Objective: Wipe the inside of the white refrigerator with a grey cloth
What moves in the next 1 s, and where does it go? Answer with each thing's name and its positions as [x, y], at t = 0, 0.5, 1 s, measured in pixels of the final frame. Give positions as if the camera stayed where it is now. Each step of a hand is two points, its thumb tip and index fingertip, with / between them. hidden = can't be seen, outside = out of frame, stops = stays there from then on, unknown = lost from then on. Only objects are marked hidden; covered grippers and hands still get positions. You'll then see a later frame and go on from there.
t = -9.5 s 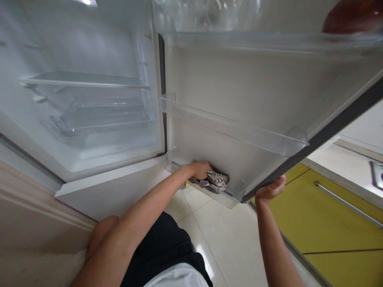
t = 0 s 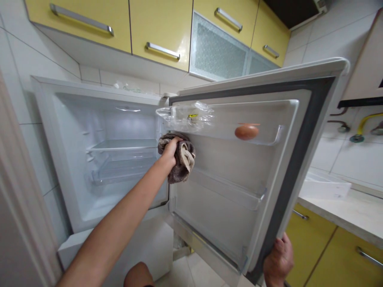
grey patterned cloth: [179, 157] [205, 164] [241, 174]

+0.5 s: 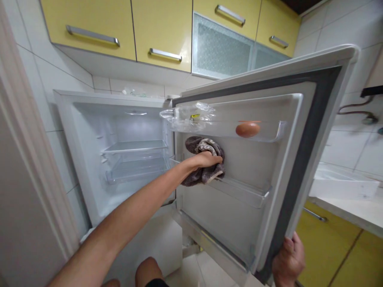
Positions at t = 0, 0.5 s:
grey patterned cloth: [208, 163] [244, 172]

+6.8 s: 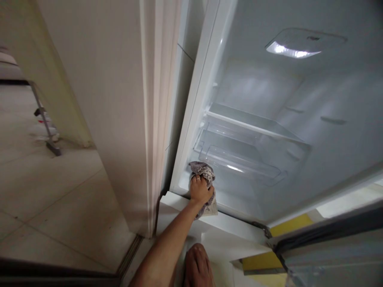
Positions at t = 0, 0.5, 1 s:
left hand: [211, 185]/[204, 180] [213, 189]/[204, 181] [212, 194]/[204, 183]
right hand: [193, 274]/[188, 252] [176, 266]/[172, 244] [178, 269]/[173, 244]

